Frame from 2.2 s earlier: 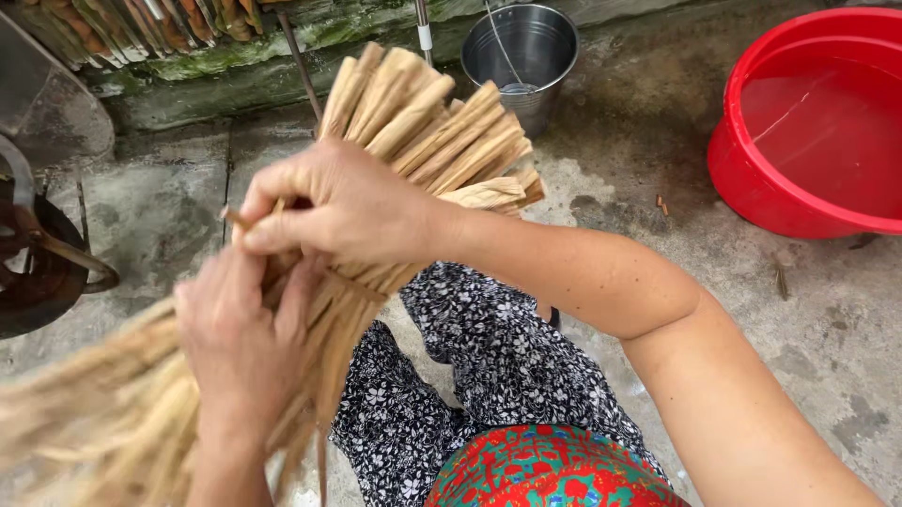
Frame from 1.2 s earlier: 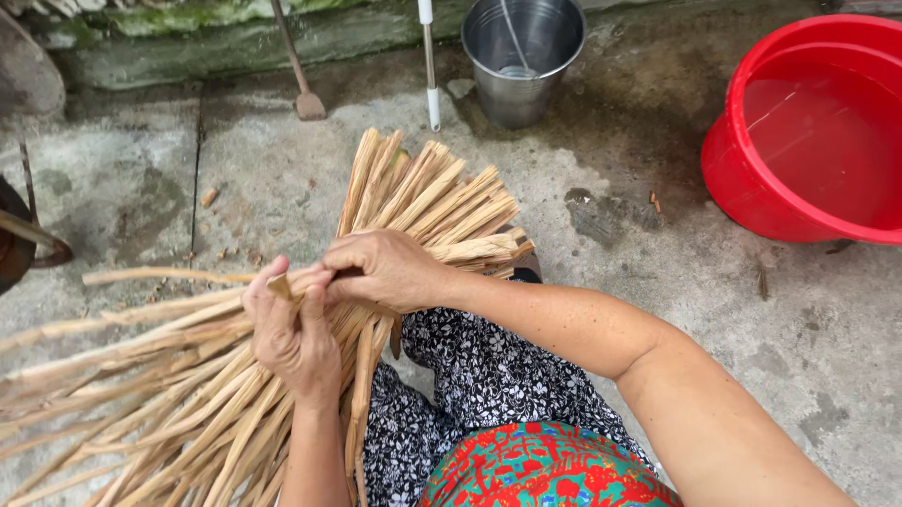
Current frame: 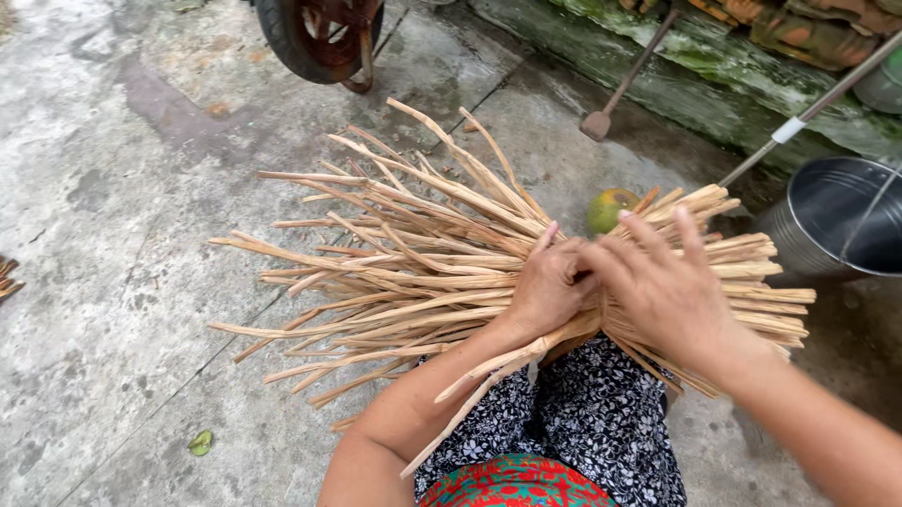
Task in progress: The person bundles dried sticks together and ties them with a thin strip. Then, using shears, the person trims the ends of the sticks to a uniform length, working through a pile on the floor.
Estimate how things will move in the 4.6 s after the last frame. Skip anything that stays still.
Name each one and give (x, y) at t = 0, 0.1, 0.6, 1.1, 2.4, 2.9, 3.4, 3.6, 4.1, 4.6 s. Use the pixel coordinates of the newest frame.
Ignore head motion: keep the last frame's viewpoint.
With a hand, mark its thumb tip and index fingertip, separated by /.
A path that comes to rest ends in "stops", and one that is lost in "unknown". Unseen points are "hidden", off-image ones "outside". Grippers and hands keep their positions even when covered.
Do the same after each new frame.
tied bundle of dried stalks: (507, 282) (505, 277) (500, 277) (502, 262) (499, 276) (486, 277) (483, 282) (482, 280) (489, 279) (500, 279)
left hand: (603, 278)/(604, 266) (604, 279)/(604, 271) (606, 281)/(610, 274) (606, 276)/(607, 269) (589, 297)/(584, 269) (579, 295)/(583, 273) (588, 287)/(582, 275) (589, 287)/(579, 281) (585, 283)/(574, 283) (601, 317)/(598, 281)
right hand: (621, 278)/(592, 242) (623, 272)/(602, 239) (620, 293)/(624, 297) (612, 243)/(626, 239) (609, 283)/(625, 278) (585, 283)/(607, 280) (593, 277)/(596, 278) (599, 286)/(599, 276) (604, 282)/(605, 258) (599, 348)/(592, 255)

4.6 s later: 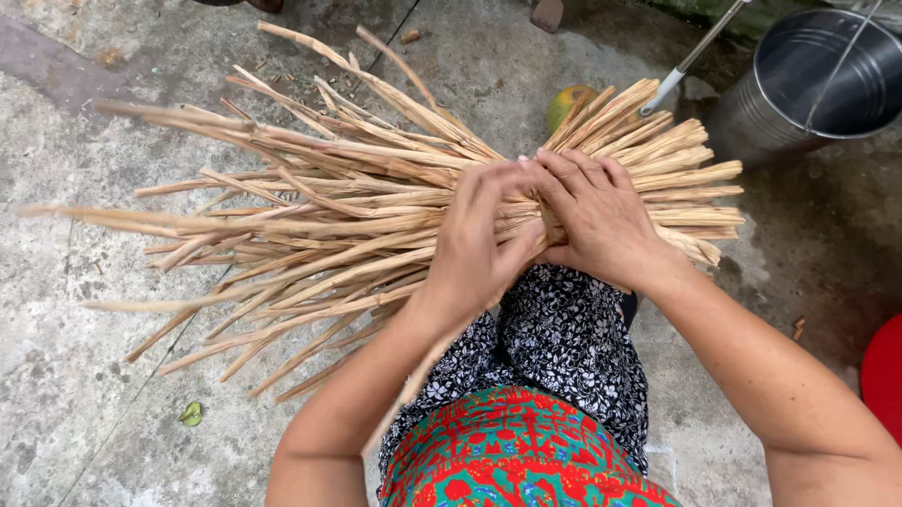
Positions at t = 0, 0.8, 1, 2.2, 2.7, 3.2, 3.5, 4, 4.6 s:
tied bundle of dried stalks: (430, 204) (358, 99) (462, 82) (357, 82) (294, 68) (225, 81) (234, 79) (250, 119) (252, 130)
metal shears: hidden hidden hidden (629, 218) (622, 219) (596, 184) (559, 105) (616, 54) (537, 128)
left hand: (536, 227)/(528, 189) (363, 162)/(388, 109) (438, 102)/(436, 48) (362, 86)/(325, 57) (303, 81)/(265, 65) (242, 91)/(205, 86) (263, 93)/(220, 93) (287, 130)/(247, 125) (294, 135)/(281, 149)
right hand: (549, 258)/(527, 161) (529, 214)/(566, 74) (558, 90)/outside (604, 216)/(623, 205) (628, 227)/(641, 216) (590, 182)/(593, 178) (560, 88)/(542, 96) (611, 100)/(599, 74) (545, 157)/(544, 150)

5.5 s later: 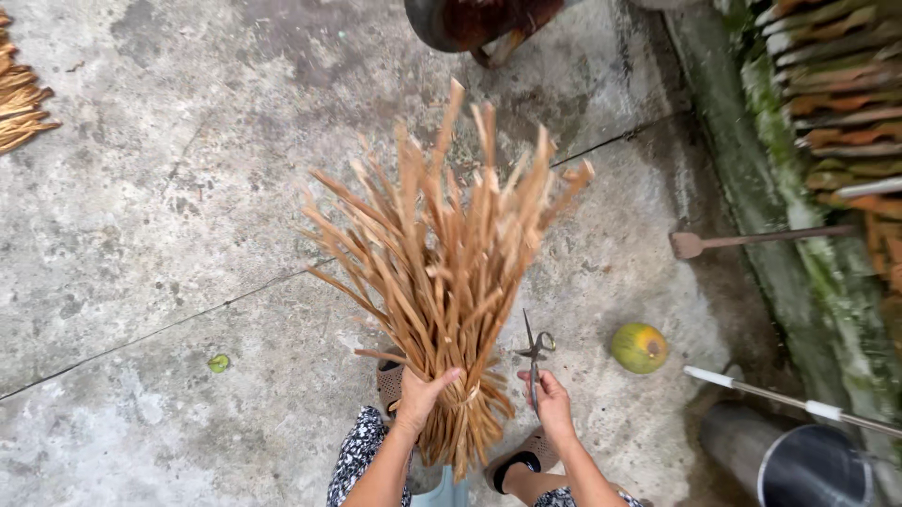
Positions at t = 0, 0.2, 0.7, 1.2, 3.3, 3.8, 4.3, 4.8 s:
tied bundle of dried stalks: (448, 310) (467, 338) (376, 310) (226, 102) hidden hidden hidden hidden
metal shears: (534, 355) (555, 375) hidden hidden outside outside outside hidden
left hand: (463, 366)/(448, 339) (477, 429)/(445, 374) outside/(291, 392) (132, 295)/(147, 209) unknown
right hand: (526, 365)/(515, 361) (527, 350)/(521, 333) (350, 346)/(330, 302) (175, 137)/(196, 72) (865, 64)/(864, 56) (897, 12)/(868, 13) outside outside

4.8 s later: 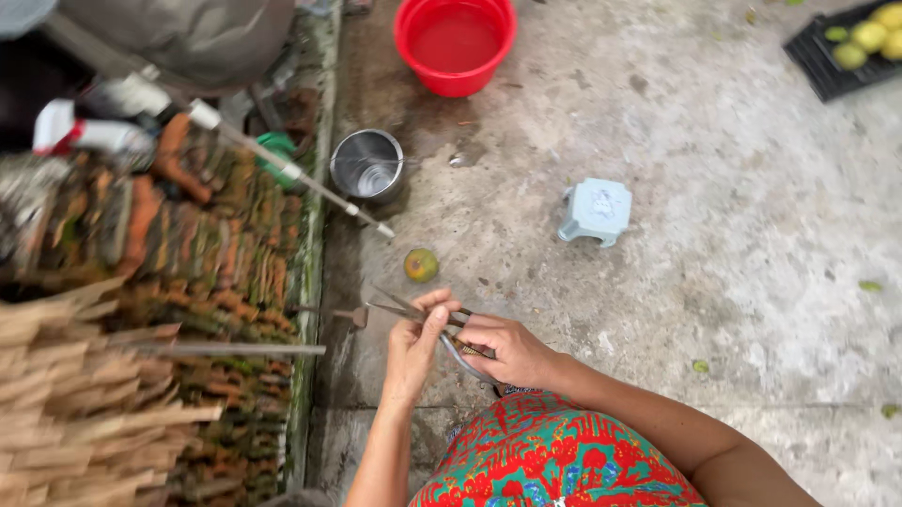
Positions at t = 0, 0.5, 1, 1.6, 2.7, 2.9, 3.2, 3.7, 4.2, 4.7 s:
metal shears: (430, 323) (523, 233) (598, 209) (705, 289) (702, 355) (738, 371) (793, 418) outside outside outside
left hand: (441, 312)/(442, 290) (533, 216)/(539, 217) (572, 204)/(580, 203) (662, 220)/(667, 226) (723, 241)/(717, 247) (756, 266)/(747, 270) (823, 314)/(813, 319) (870, 468)/(860, 472) outside outside
right hand: (463, 361)/(459, 345) (530, 270)/(543, 240) (579, 226)/(604, 217) (680, 289)/(703, 299) (687, 344)/(690, 363) (722, 357)/(721, 376) (790, 401)/(783, 417) outside outside outside

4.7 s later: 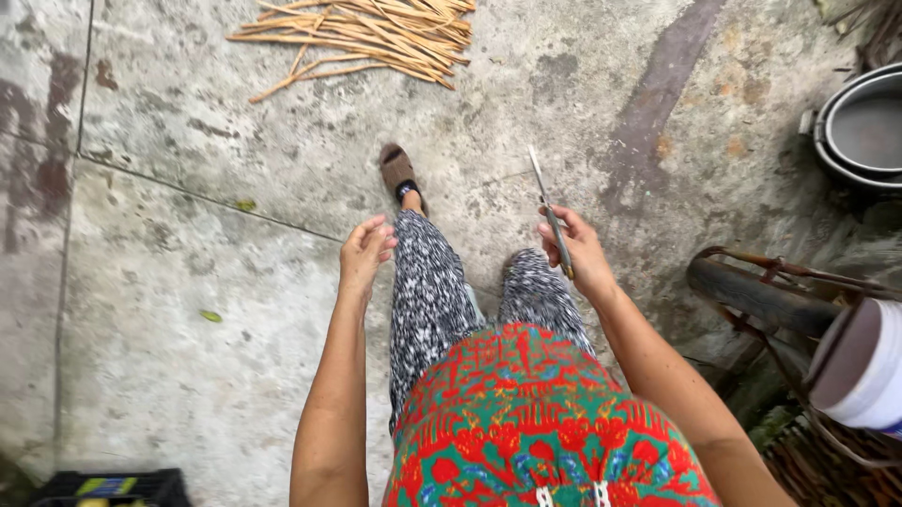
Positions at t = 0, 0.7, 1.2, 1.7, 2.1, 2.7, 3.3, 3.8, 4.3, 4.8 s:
metal shears: (550, 214) (502, 155) (493, 103) (477, 66) (501, 55) (542, 53) (580, 62) (545, 150) (522, 90) (509, 81)
small light blue plastic stool: hidden (476, 326) (468, 324) (459, 295) (453, 272) (444, 237) (450, 219) stops
left hand: (383, 227)/(384, 217) (406, 240)/(406, 248) (424, 207)/(425, 214) (427, 206)/(429, 213) (433, 204)/(435, 210) (408, 204)/(412, 211) (379, 120)/(383, 130) (366, 88)/(370, 84) (422, 93)/(426, 91) (433, 89)/(434, 87)
right hand: (538, 226)/(537, 209) (490, 154)/(493, 152) (488, 113)/(486, 110) (473, 74)/(468, 73) (492, 47)/(490, 55) (534, 48)/(534, 52) (569, 71)/(568, 64) (538, 126)/(536, 135) (524, 85)/(520, 86) (502, 86)/(502, 77)

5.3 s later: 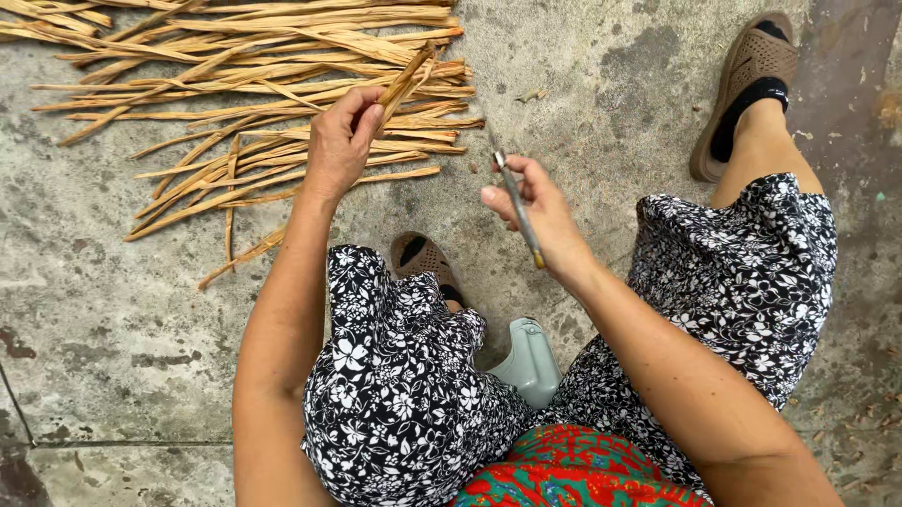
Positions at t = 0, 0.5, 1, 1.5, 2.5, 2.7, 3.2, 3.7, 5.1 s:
metal shears: (509, 183) (501, 163) (548, 159) (570, 140) (596, 130) (602, 131) (600, 129) (593, 137) (598, 139)
long curved dried stalk: (331, 176) (351, 193) (356, 202) (347, 194) (364, 182) stops
pair of thin dried stalks: hidden hidden hidden (335, 165) (351, 155) (248, 150) (319, 217) (325, 208) hidden
left hand: (382, 106)/(386, 92) (415, 126)/(420, 109) (437, 130)/(439, 119) (443, 154)/(431, 129) (385, 125)/(384, 119) (295, 139)/(294, 110) (414, 214)/(408, 180) (420, 197)/(423, 187) unknown
right hand: (483, 192)/(498, 165) (478, 192)/(498, 163) (524, 178)/(529, 166) (550, 157)/(545, 150) (584, 141)/(566, 132) (595, 145)/(571, 136) (597, 142)/(571, 135) (587, 147)/(566, 142) (593, 150)/(570, 142)

